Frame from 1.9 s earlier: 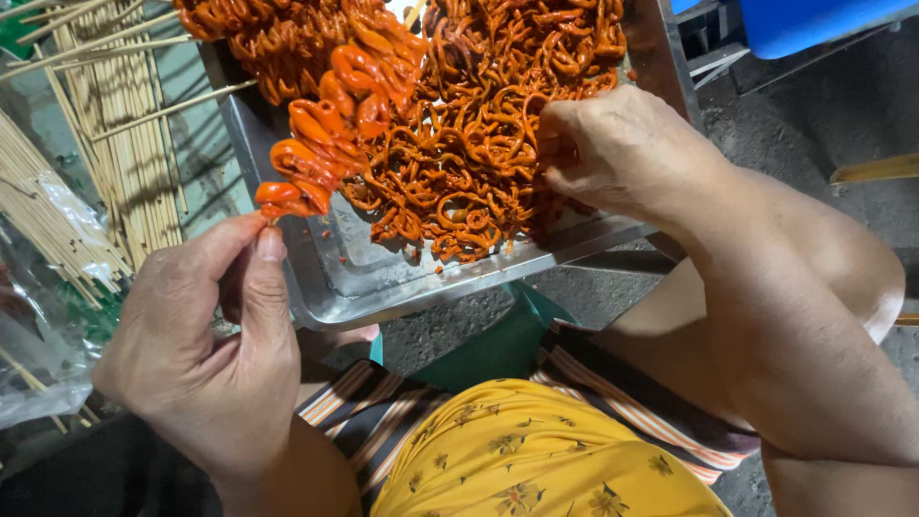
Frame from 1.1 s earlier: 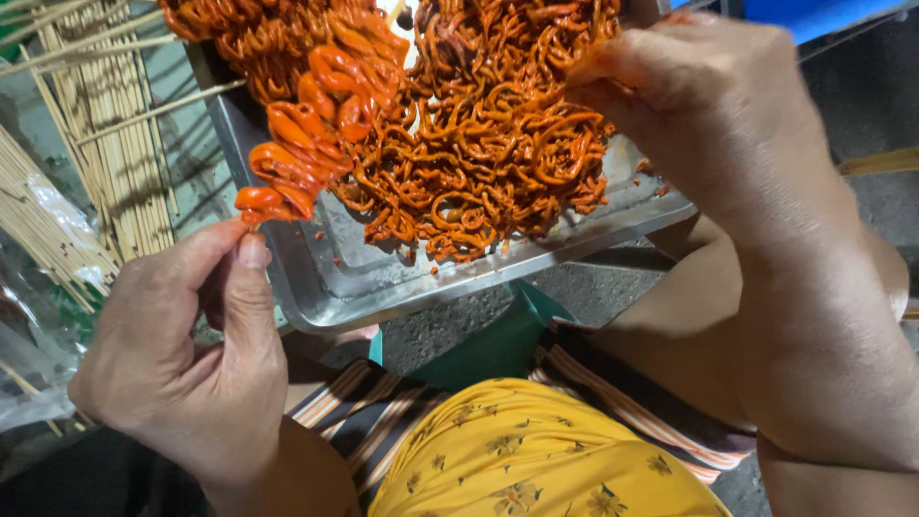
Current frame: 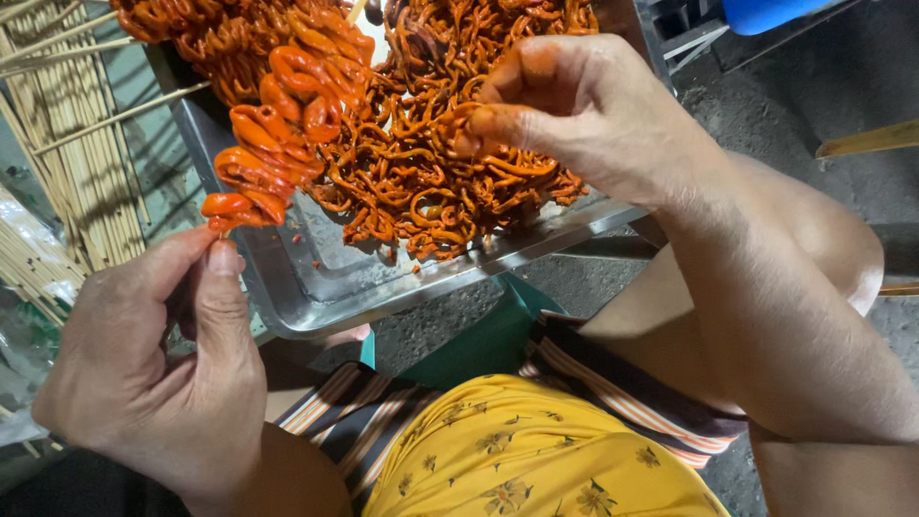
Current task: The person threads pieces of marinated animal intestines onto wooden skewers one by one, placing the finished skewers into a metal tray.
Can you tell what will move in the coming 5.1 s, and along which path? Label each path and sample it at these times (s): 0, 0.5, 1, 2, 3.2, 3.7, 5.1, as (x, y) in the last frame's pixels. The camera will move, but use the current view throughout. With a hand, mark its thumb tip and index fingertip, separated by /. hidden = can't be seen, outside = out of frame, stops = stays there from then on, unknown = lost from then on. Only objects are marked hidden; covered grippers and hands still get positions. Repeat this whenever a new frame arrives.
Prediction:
wooden skewer loaded with orange intestines: (287, 124) (298, 125) (307, 125) (330, 128) (321, 127) (328, 128) (420, 160)
orange marinated intestine strand: hidden hidden hidden hidden hidden (512, 145) (530, 90)
left hand: (219, 273)/(203, 251) (228, 258)/(208, 247) (237, 245)/(219, 245) (258, 237)/(235, 218) (250, 237)/(226, 218) (255, 243)/(239, 226) (328, 252)/(313, 239)
right hand: (486, 128)/(484, 121) (494, 133)/(490, 138) (484, 151)/(498, 149) (530, 143)/(541, 136) (480, 136)/(456, 112) (517, 134)/(497, 125) (551, 50)/(539, 19)

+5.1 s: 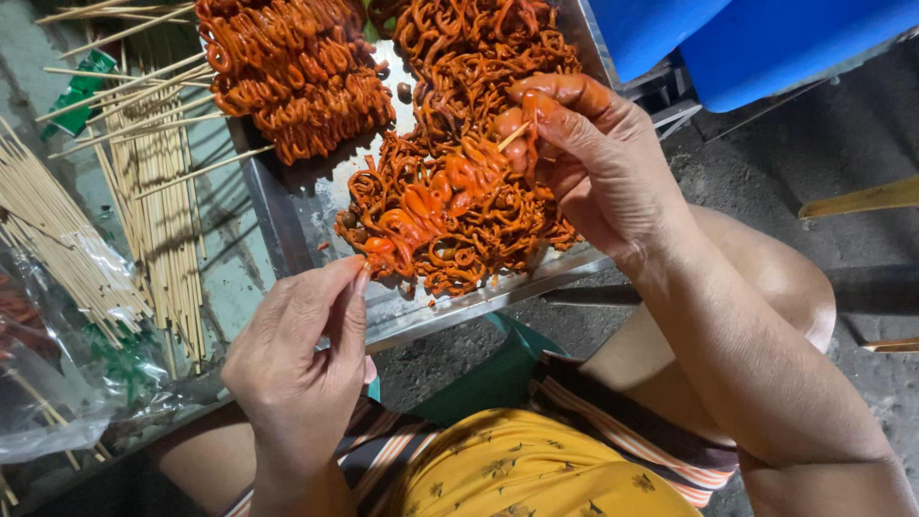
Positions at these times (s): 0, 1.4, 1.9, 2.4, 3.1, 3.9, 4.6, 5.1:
wooden skewer loaded with orange intestines: (442, 198) (441, 190) (412, 168) (451, 182) (443, 189) (445, 181) (458, 181) (427, 176)
orange marinated intestine strand: (531, 144) (502, 144) (535, 178) (535, 159) (531, 142) (523, 141) (525, 125) (489, 115)
left hand: (365, 271)/(356, 260) (369, 272)/(357, 258) (333, 263)/(320, 249) (366, 269)/(357, 254) (355, 284)/(345, 263) (351, 274)/(339, 256) (377, 287)/(365, 256) (357, 275)/(343, 260)
right hand: (547, 114)/(537, 91) (515, 163)/(507, 123) (577, 121)/(573, 103) (566, 115)/(552, 93) (552, 122)/(551, 95) (548, 117)/(537, 98) (548, 121)/(547, 104) (542, 117)/(529, 164)

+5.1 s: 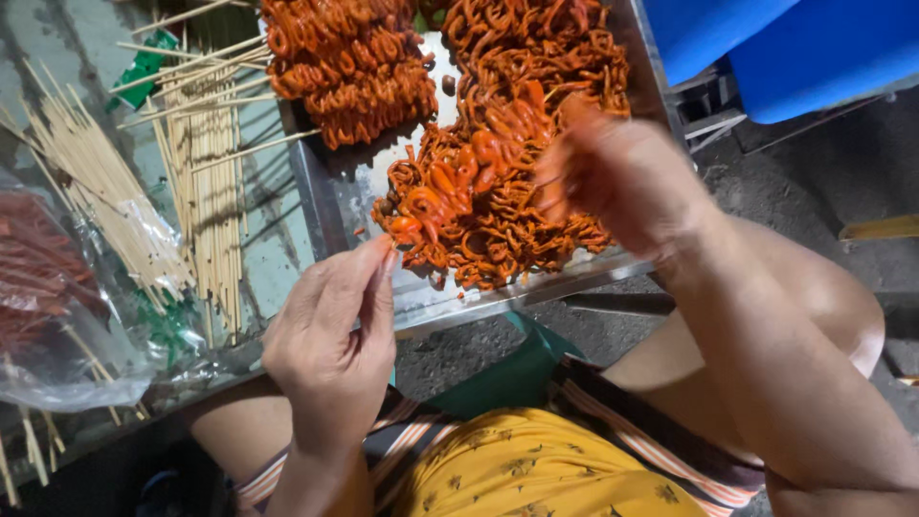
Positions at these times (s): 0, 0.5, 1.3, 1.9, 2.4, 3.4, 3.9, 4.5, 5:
wooden skewer loaded with orange intestines: (467, 165) (479, 168) (468, 172) (467, 185) (462, 185) (469, 184) (467, 182) (476, 176) (468, 163)
orange marinated intestine strand: (534, 106) (558, 91) (533, 105) (533, 119) (523, 125) (552, 134) (548, 139) (552, 134) (537, 119)
left hand: (391, 259)/(379, 243) (391, 261)/(384, 246) (386, 264)/(378, 245) (383, 281)/(378, 257) (380, 271)/(372, 250) (374, 277)/(367, 253) (369, 274)/(360, 252) (380, 259)/(370, 242) (378, 245)/(367, 230)
right hand: (585, 112)/(567, 159) (577, 104)/(578, 79) (573, 124)/(568, 97) (571, 125)/(566, 111) (564, 120)/(559, 105) (575, 111)/(564, 92) (572, 122)/(560, 97) (589, 106)/(569, 78) (564, 139)/(540, 126)

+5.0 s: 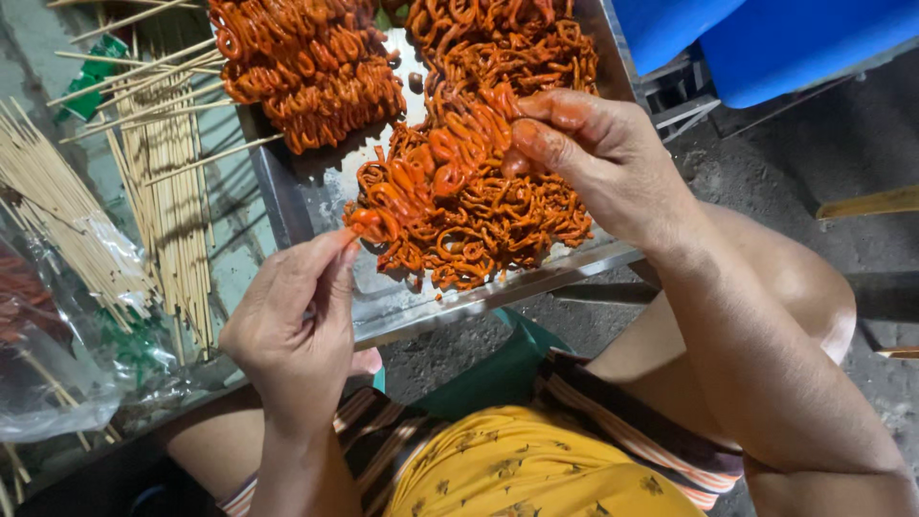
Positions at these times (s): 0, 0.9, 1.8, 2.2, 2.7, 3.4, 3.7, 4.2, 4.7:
wooden skewer loaded with orange intestines: (438, 162) (419, 136) (478, 159) (472, 156) (326, 79) hidden hidden hidden hidden
left hand: (352, 250)/(339, 236) (353, 234)/(342, 223) (399, 248)/(390, 235) (395, 242)/(386, 229) (240, 163)/(245, 154) (419, 207)/(407, 189) (454, 223)/(433, 197) (445, 224)/(433, 204) (389, 210)/(382, 204)
right hand: (533, 134)/(510, 122) (503, 203)/(476, 193) (447, 219)/(445, 173) (514, 135)/(513, 103) (495, 201)/(465, 175) (503, 158)/(492, 97) (470, 184)/(465, 111) (465, 208)/(450, 177) (504, 131)/(498, 138)

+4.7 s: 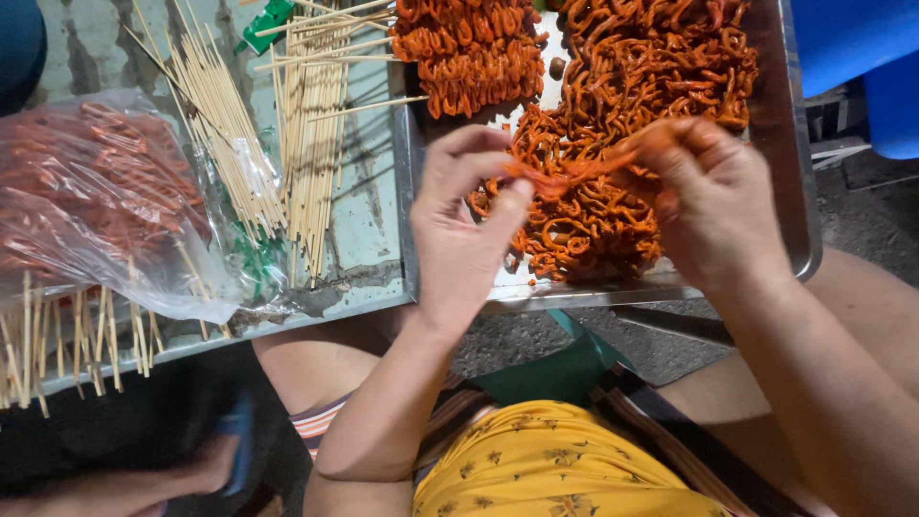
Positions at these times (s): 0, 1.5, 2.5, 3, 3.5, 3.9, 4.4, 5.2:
bare wooden skewer: hidden hidden hidden (178, 111) (330, 47) (376, 60) (511, 68) (586, 89)
left hand: (522, 190)/(520, 183) (254, 169)/(245, 161) (295, 156)/(289, 158) (190, 141)/(207, 124) (326, 158)/(318, 132) (366, 179)/(356, 145) (452, 198)/(450, 159) (478, 201)/(483, 173)
right hand: (655, 139)/(644, 146) (625, 201)/(632, 181) (655, 194)/(641, 172) (637, 219)/(632, 180) (611, 228)/(613, 207) (624, 187)/(617, 179) (607, 176)/(594, 187) (631, 202)/(624, 178)

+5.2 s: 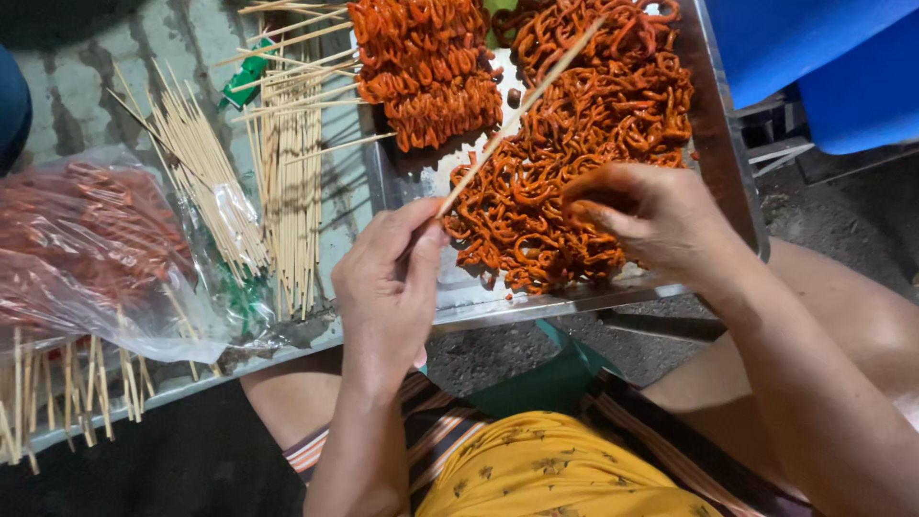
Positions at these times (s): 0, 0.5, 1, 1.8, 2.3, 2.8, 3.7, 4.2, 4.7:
bare wooden skewer: (520, 118) (591, 145) (588, 178) (580, 193) (566, 208) (577, 206) (560, 184) (562, 199) (570, 202)
orange marinated intestine strand: hidden (593, 177) (627, 165) (648, 168) (642, 180) (646, 176) (614, 146) (620, 160) (643, 152)
left hand: (432, 229)/(434, 203) (486, 234)/(490, 203) (484, 258)/(498, 221) (469, 278)/(493, 232) (466, 313)/(483, 246) (490, 265)/(499, 235) (488, 256)/(493, 227) (489, 265)/(498, 233) (488, 268)/(501, 236)
right hand: (582, 216)/(573, 194) (623, 195)/(618, 167) (658, 155)/(647, 137) (684, 146)/(667, 132) (666, 161)/(652, 147) (664, 164)/(649, 149) (660, 151)/(625, 191) (655, 161)/(643, 135) (692, 135)/(657, 112)

